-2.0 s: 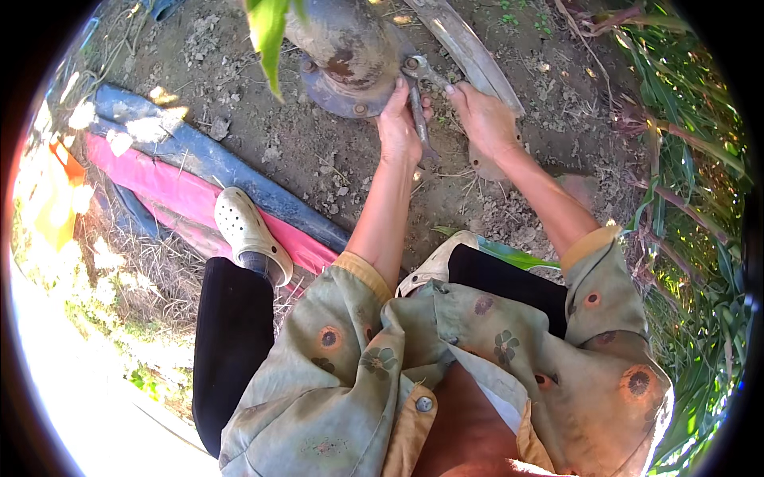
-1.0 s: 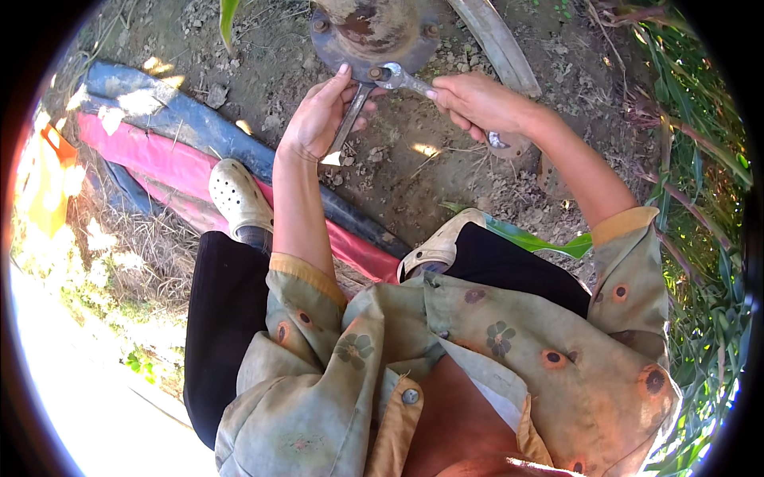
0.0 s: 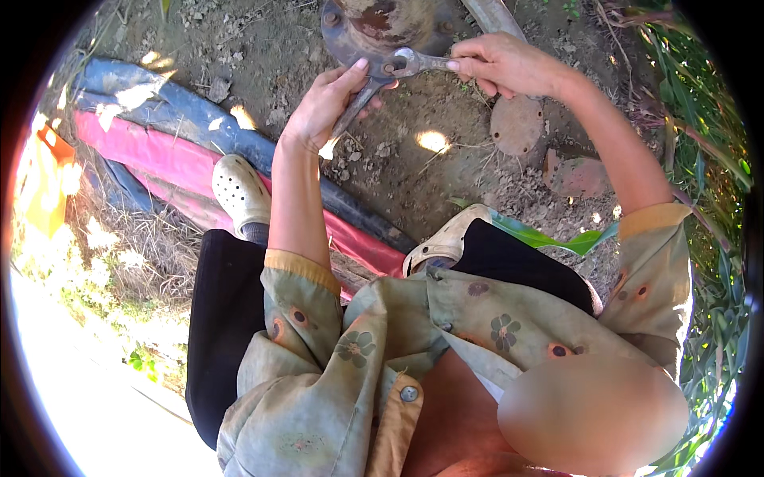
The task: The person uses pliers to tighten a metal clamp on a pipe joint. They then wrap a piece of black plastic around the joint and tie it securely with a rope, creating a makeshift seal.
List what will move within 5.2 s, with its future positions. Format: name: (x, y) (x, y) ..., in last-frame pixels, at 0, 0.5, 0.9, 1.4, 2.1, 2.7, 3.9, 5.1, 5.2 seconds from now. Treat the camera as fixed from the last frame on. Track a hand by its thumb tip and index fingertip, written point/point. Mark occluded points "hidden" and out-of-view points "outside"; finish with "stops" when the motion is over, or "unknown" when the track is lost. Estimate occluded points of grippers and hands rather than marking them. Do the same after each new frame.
silver open-end wrench: (461, 64) (453, 68) (410, 119) (415, 128) (406, 127) (366, 129) (538, 73) outside outside
dark steel wrench: (351, 112) (349, 111) (359, 114) (355, 113) (355, 111) (351, 119) (362, 132) hidden hidden
left hand: (364, 61)/(384, 73) (367, 60)/(387, 75) (367, 60)/(384, 77) (361, 62)/(376, 73) (359, 60)/(378, 74) (349, 62)/(378, 73) (381, 105)/(393, 103) outside outside
right hand: (451, 63)/(473, 78) (445, 67)/(471, 81) (405, 110)/(403, 132) (412, 119)/(408, 139) (400, 114)/(393, 134) (368, 125)/(345, 150) (532, 89)/(516, 106) outside outside

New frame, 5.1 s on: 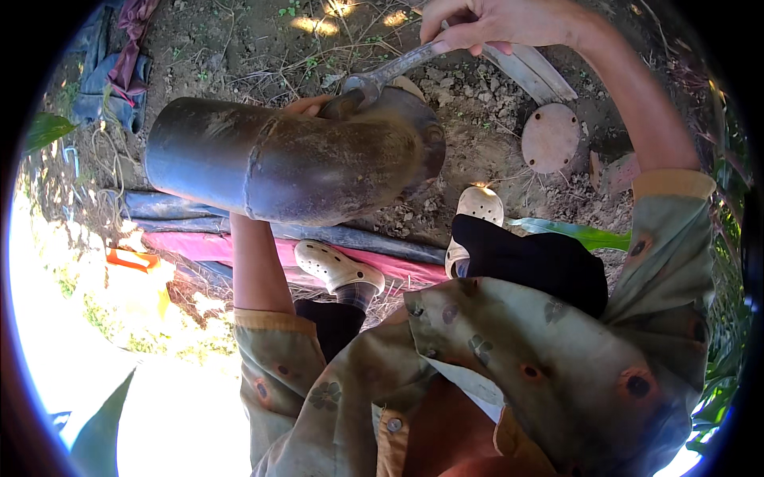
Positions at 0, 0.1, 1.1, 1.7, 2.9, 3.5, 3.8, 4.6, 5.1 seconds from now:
silver open-end wrench: (427, 52) (403, 53) (466, 73) (376, 50) (372, 53) (451, 47) (375, 50) (406, 76) (437, 48)
left hand: (316, 108)/(330, 100) (314, 111)/(330, 104) (320, 109)/(333, 102) (318, 102)/(330, 101) (319, 87)/(330, 74) (314, 91)/(322, 76) (317, 87)/(316, 62) (312, 93)/(323, 67) (315, 90)/(313, 68)
right hand: (442, 49)/(437, 44) (416, 50)/(416, 44) (480, 77)/(503, 76) (393, 34)/(407, 14) (388, 40)/(410, 17) (454, 66)/(480, 64) (390, 33)/(407, 9) (420, 79)/(444, 81) (458, 45)/(483, 43)

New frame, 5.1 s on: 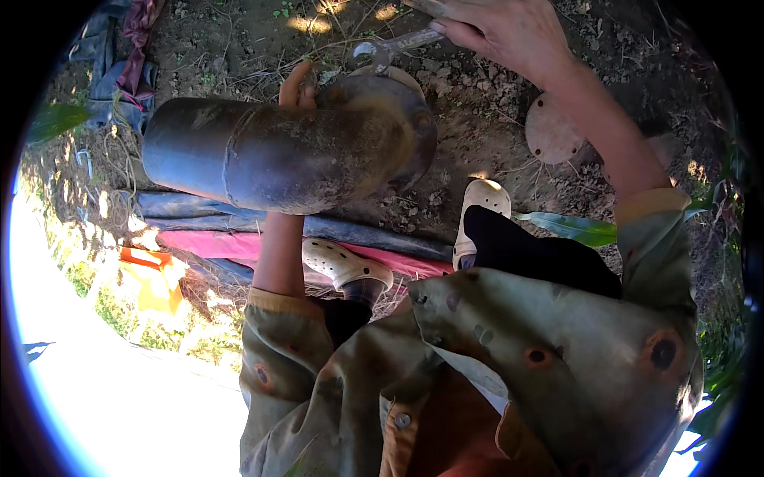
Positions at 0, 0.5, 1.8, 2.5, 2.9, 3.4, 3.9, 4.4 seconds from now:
silver open-end wrench: (427, 36) (341, 45) hidden (409, 191) stops
rusty flanged pipe elbow: (292, 150) (292, 150) (292, 150) (292, 150) (270, 146) (225, 155) (233, 154) (258, 148)
knotted purple-pink cloth: (138, 42) (138, 42) (138, 42) (138, 42) (138, 42) (134, 56) (111, 73) (137, 31)
left hand: (309, 83)/(309, 63) (307, 82)/(305, 61) (260, 120)/(266, 114) (247, 197)/(249, 180) (221, 184)/(215, 171) (143, 101)/(137, 94) (147, 97)/(145, 95) (208, 70)/(208, 54)
right hand: (445, 29)/(472, 27) (331, 31)/(350, 7) outside (364, 220)/(356, 202) (161, 120)/(160, 92) (177, 136)/(173, 106) (185, 136)/(179, 104) (170, 122)/(178, 93)

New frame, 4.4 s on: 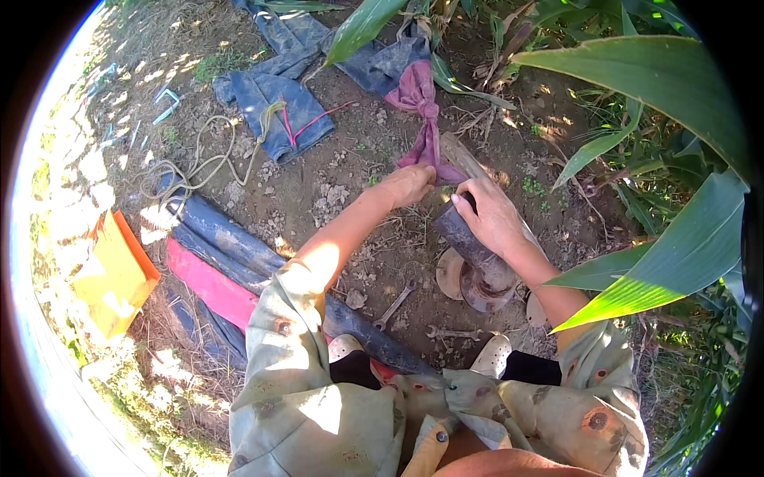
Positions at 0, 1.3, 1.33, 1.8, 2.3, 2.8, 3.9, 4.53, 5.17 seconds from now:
rusty flanged pipe elbow: (477, 250) (455, 237) (460, 239) (468, 241) (464, 241) (484, 248) stops
knotted purple-pink cloth: (424, 119) (402, 112) (402, 112) (402, 112) (402, 112) hidden hidden (426, 136) (480, 125)
wide dark blue-black lay-flat hose: (380, 66) (358, 59) (370, 61) (336, 90) (340, 113) (390, 89) (437, 138) (412, 148) (435, 147)
left hand: (428, 188)/(431, 179) (362, 105)/(361, 97) (369, 102)/(367, 92) (366, 143)/(366, 122) (289, 134)/(265, 126) (473, 213)/(478, 208) (421, 211)/(411, 200) (387, 211)/(385, 212) (419, 231)/(417, 224)
right hand: (458, 200)/(464, 193) (458, 217)/(454, 209) (461, 219)/(458, 210) (472, 220)/(469, 214) (468, 217)/(464, 213) (493, 153)/(476, 154) (473, 177)/(464, 155) (442, 179)/(441, 156) (533, 190)/(526, 182)

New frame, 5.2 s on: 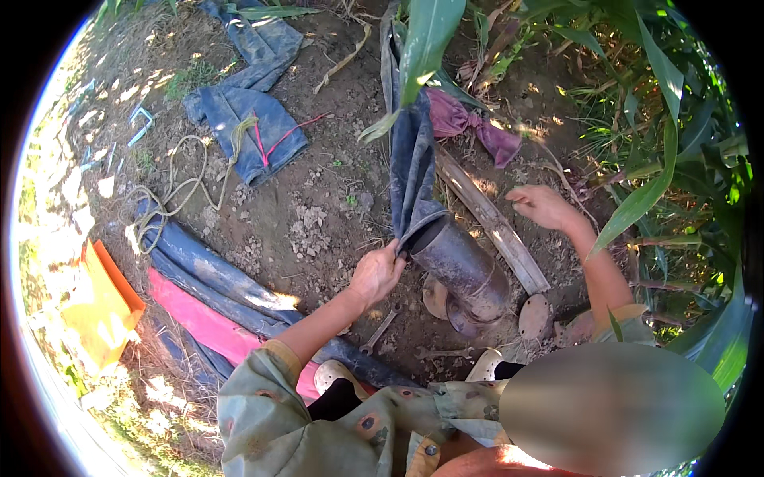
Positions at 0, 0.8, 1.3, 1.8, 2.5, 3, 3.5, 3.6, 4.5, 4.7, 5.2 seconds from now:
wide dark blue-black lay-flat hose: (413, 167) (398, 174) (403, 187) (400, 163) (376, 154) (397, 163) (336, 161) (351, 172) (298, 159) (321, 158) (408, 170)
left hand: (402, 253)/(400, 244) (390, 248)/(385, 244) (395, 249)/(390, 235) (399, 234)/(392, 217) (348, 137)/(353, 146) (382, 119)/(374, 123) (306, 141)/(307, 143) (315, 149)/(316, 152) (274, 168)/(278, 170) (290, 159)/(300, 156) (372, 159)/(380, 156)
right hand: (525, 202)/(518, 193) (319, 133)/(311, 110) (354, 159)/(341, 121) unknown

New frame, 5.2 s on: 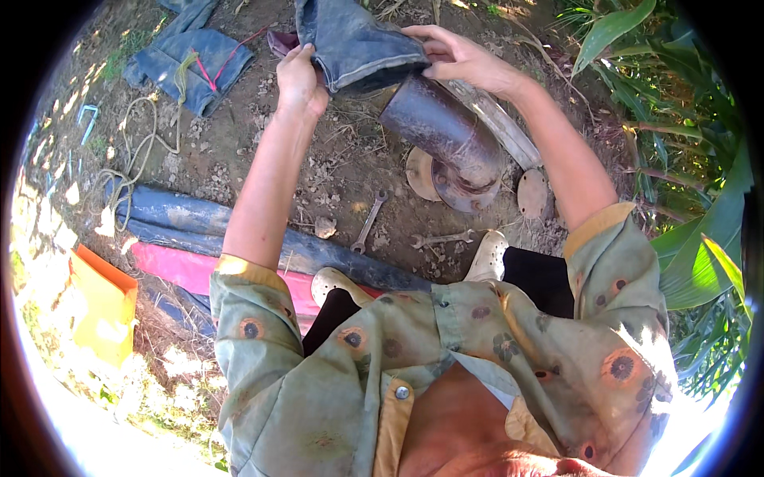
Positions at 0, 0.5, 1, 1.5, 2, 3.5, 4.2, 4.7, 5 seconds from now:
wide dark blue-black lay-flat hose: (355, 43) (383, 58) (392, 71) (384, 50) (401, 94) (361, 46) (384, 59) (375, 46) (352, 47)
left hand: (314, 44)/(322, 39) (367, 101)/(358, 96) (368, 135)/(363, 135) (385, 130)/(376, 130) (350, 118)/(366, 121) (363, 77)/(361, 83) (345, 89)/(361, 80) (346, 89)/(358, 92) (328, 79)/(334, 83)
right hand: (433, 66)/(407, 34) (446, 86)/(430, 68) (438, 92)/(423, 85) (425, 116)/(422, 97) (433, 90)/(434, 82) (392, 26)/(407, 28) (482, 108)/(468, 112) (467, 87)/(458, 79) (427, 104)/(408, 62)

